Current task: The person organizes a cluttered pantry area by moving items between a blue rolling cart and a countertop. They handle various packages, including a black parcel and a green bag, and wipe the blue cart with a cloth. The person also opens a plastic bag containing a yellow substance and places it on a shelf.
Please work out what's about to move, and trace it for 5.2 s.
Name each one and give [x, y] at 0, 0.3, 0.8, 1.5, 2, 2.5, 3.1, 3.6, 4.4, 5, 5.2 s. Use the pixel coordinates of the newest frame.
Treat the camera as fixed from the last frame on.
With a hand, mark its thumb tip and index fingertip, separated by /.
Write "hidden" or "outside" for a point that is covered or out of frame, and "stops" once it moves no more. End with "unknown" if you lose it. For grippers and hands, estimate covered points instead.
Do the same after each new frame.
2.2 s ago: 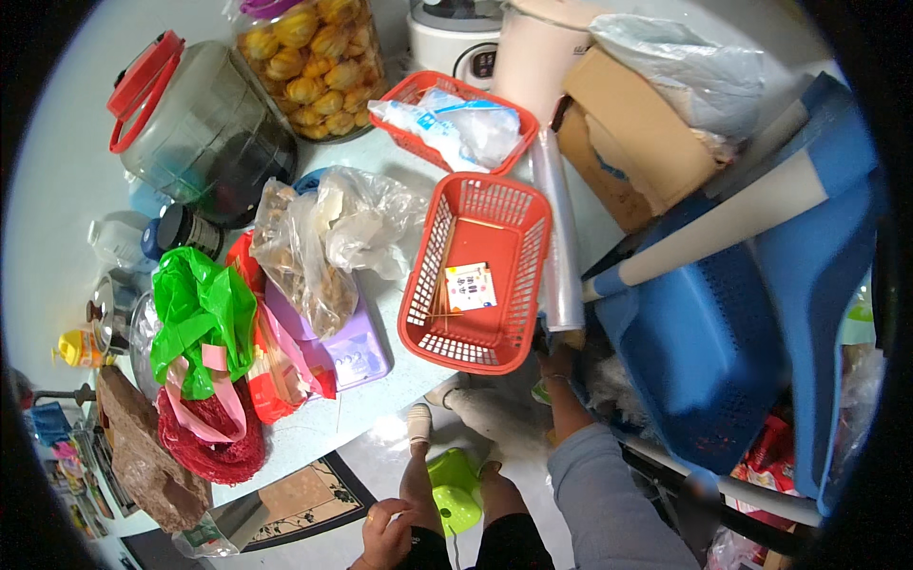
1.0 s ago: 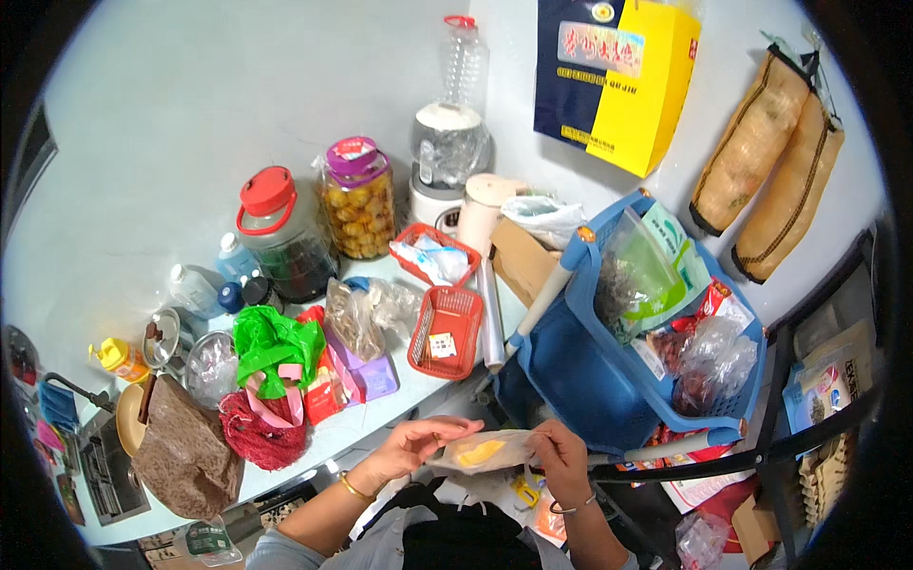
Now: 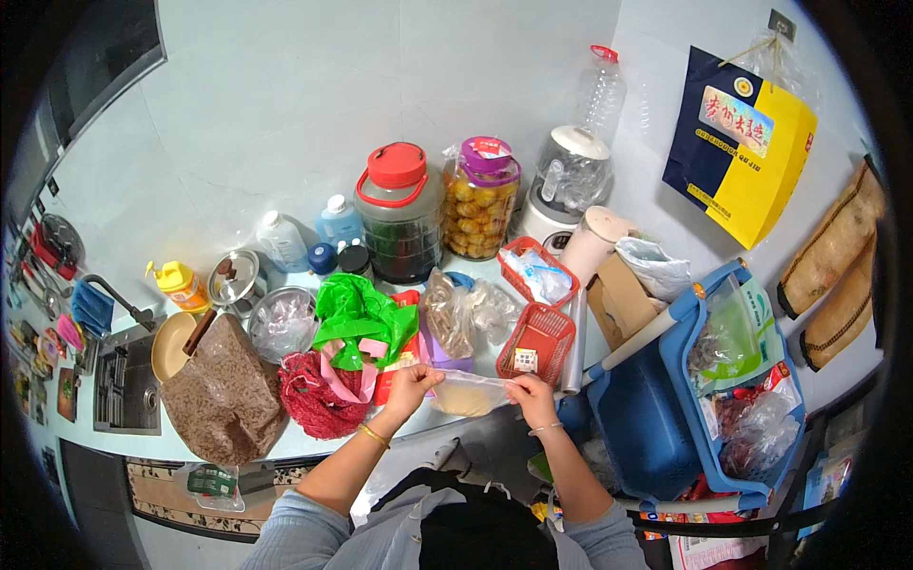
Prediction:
clear zip bag of yellow grain: [468, 395] [463, 394] [460, 392] [461, 399] [463, 400] [464, 403] [468, 402] [468, 403] [457, 398] [454, 383] [444, 373]
left hand: [441, 376]/[440, 380] [438, 375]/[433, 380] [433, 372]/[432, 367] [447, 384]/[446, 379] [457, 385]/[457, 379] [466, 387]/[464, 383] [471, 389]/[469, 385] [471, 390]/[468, 383] [439, 380]/[435, 376] [456, 444]/[430, 376] [464, 421]/[452, 379]
right hand: [506, 385]/[507, 387] [498, 386]/[502, 382] [500, 384]/[505, 381] [492, 389]/[496, 384] [488, 390]/[491, 384] [480, 388]/[483, 384] [489, 390]/[493, 385] [492, 393]/[498, 387] [484, 387]/[488, 382] [450, 378]/[453, 375] [443, 367]/[442, 358]

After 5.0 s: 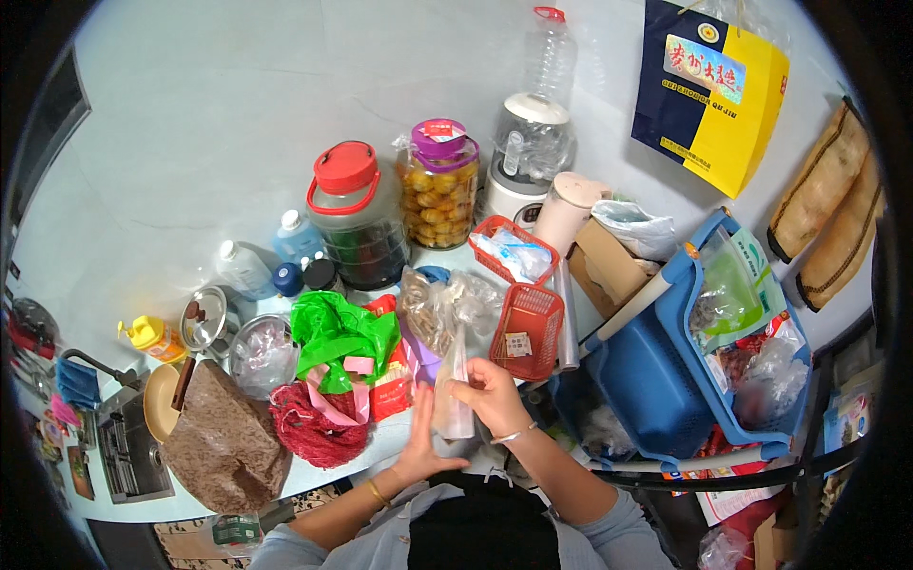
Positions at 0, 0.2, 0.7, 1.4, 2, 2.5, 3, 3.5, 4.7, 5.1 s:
clear zip bag of yellow grain: [454, 390] [441, 382] [473, 392] [400, 403] [385, 366] [414, 303] [495, 319] [550, 354] [616, 341] [620, 333]
blue cleaning cloth: [432, 274] [432, 274] [432, 274] [432, 274] [440, 250] [436, 350] [502, 386] [611, 411] [635, 422] [659, 408]
left hand: [468, 449]/[426, 385] [472, 425]/[449, 382] [463, 441]/[478, 400] [405, 446]/[414, 414] [372, 397]/[391, 383] [431, 357]/[442, 342] [497, 382]/[507, 357] [531, 392]/[529, 361] [610, 426]/[587, 336] [597, 424]/[607, 347]
right hand: [448, 386]/[451, 382] [439, 381]/[435, 371] [505, 347]/[505, 343] [456, 271]/[452, 263] [456, 253]/[460, 237] [437, 362]/[430, 327] [487, 423]/[487, 401] [602, 389]/[583, 365] [637, 408]/[649, 390] [657, 378]/[665, 359]

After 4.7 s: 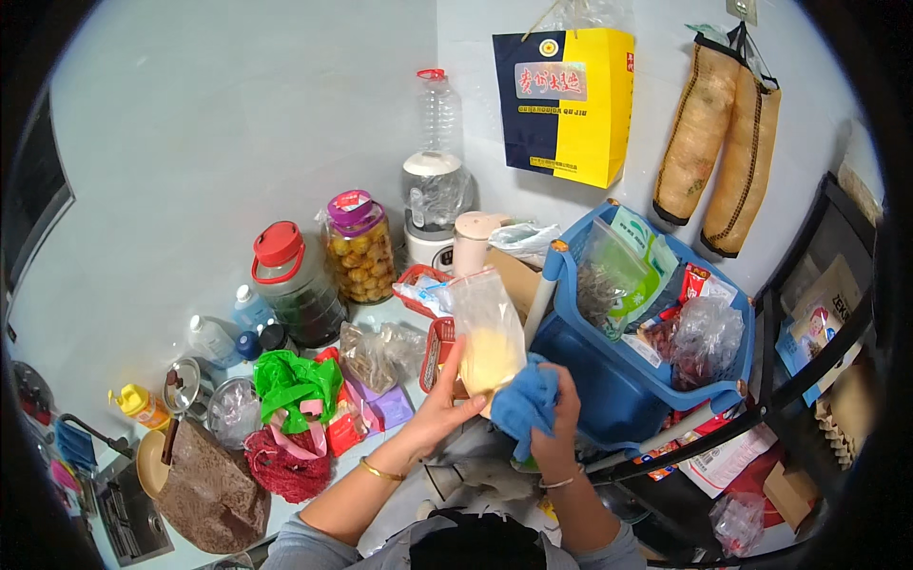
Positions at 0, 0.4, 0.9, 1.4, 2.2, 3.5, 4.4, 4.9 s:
clear zip bag of yellow grain: [488, 338] [485, 329] [472, 336] [450, 352] [469, 393] [642, 549] [658, 557] [669, 562]
blue cleaning cloth: [525, 403] [538, 384] [533, 381] [495, 416] [491, 427] outside outside outside
left hand: [493, 408]/[464, 339] [492, 412]/[472, 342] [483, 408]/[463, 344] [475, 413]/[459, 356] [464, 420]/[486, 405] [634, 510]/[641, 505] [664, 528]/[666, 523] [661, 520]/[663, 516]
right hand: [532, 394]/[538, 374] [535, 361]/[541, 343] [529, 355]/[529, 339] [482, 442]/[479, 430] [491, 439]/[478, 412] outside outside outside

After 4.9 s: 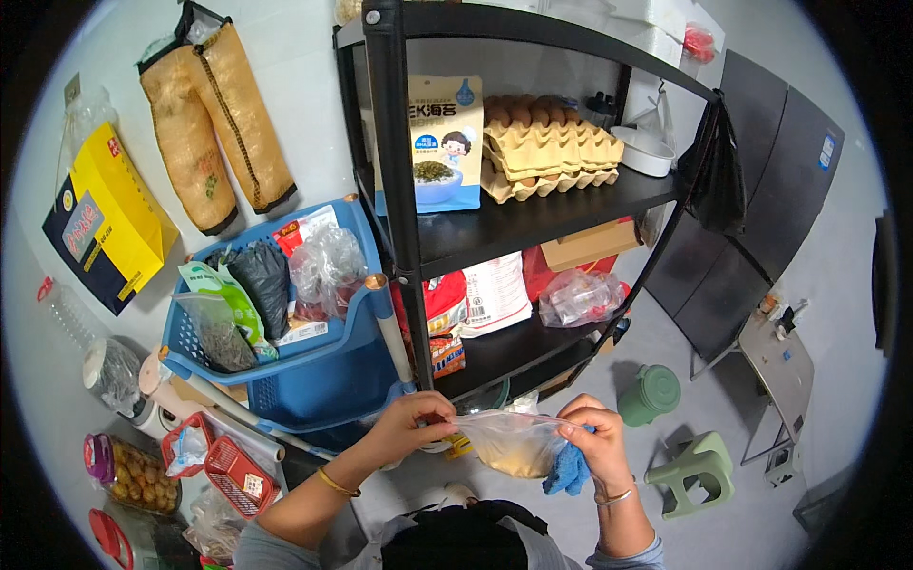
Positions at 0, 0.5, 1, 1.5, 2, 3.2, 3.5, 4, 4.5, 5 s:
clear zip bag of yellow grain: [511, 443] [504, 438] [517, 420] [514, 417] [522, 423] [540, 446] [541, 443] [533, 446] [530, 447] [523, 452]
blue cleaning cloth: [568, 466] [575, 456] [579, 454] [578, 452] [585, 456] [603, 463] [603, 461] [598, 459] [595, 460] [588, 460]
left hand: [454, 430]/[453, 425] [458, 421]/[456, 416] [471, 392]/[469, 387] [483, 380]/[481, 376] [491, 388]/[489, 381] [509, 418]/[508, 413] [506, 418]/[507, 412] [505, 427]/[507, 421] [506, 431]/[507, 426] [507, 437]/[504, 430]
right hand: [560, 428]/[558, 429] [564, 427]/[564, 424] [575, 430]/[576, 426] [567, 432]/[570, 422] [572, 435]/[576, 428] [579, 445]/[581, 438] [577, 442]/[580, 436] [573, 439]/[576, 433] [565, 442]/[568, 435] [557, 445]/[554, 436]

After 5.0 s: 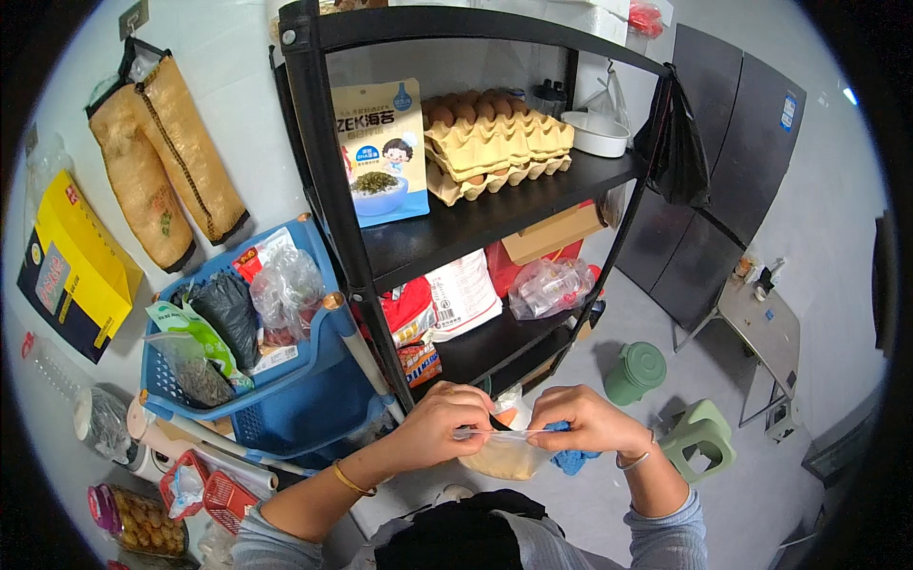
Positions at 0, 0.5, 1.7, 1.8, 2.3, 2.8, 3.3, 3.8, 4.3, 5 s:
clear zip bag of yellow grain: [504, 455] [494, 453] [468, 448] [466, 449] [462, 455] [420, 486] [369, 498] [351, 499] [354, 495] [361, 491]
blue cleaning cloth: [571, 455] [561, 445] [515, 455] [516, 456] [502, 458] [452, 482] [411, 494] [407, 492] [414, 487] [401, 491]
left hand: [485, 441]/[482, 435] [480, 443]/[475, 441] [463, 431]/[459, 425] [464, 428]/[459, 422] [467, 437]/[459, 432] [421, 460]/[414, 449] [349, 493]/[341, 487] [314, 501]/[303, 497] [307, 504]/[302, 501] [339, 500]/[346, 487]
right hand: [537, 444]/[533, 435] [533, 443]/[528, 424] [490, 431]/[496, 426] [490, 431]/[495, 425] [480, 440]/[481, 430] [428, 463]/[427, 457] [386, 479]/[386, 474] [379, 469]/[376, 469] [389, 464]/[382, 461] [374, 465]/[369, 466]

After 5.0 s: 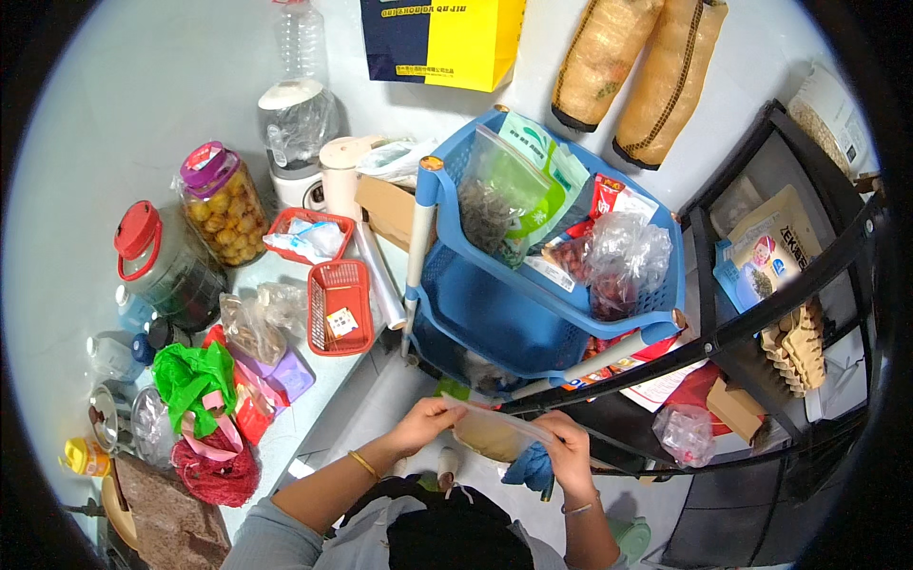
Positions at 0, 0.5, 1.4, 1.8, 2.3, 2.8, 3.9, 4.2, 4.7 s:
clear zip bag of yellow grain: [495, 432] [512, 333] [543, 327] [555, 324] stops
blue cleaning cloth: [531, 467] [553, 476] [562, 493] [535, 458] [406, 454] [388, 469] [395, 443] [398, 449] [420, 407]
left hand: [466, 415]/[479, 411] [498, 315]/[501, 325] [559, 351]/[564, 344] [541, 400]/[544, 382] [404, 444]/[404, 435] [382, 455]/[388, 460] [389, 438]/[395, 437] [391, 440]/[396, 439] [417, 413]/[413, 402]
right hand: [539, 431]/[533, 427] [574, 450]/[574, 438] [583, 470]/[580, 465] [553, 431]/[549, 430] [452, 428]/[452, 412] [522, 336]/[530, 334] [444, 346]/[447, 333] [447, 345]/[451, 329] [416, 420]/[414, 394]

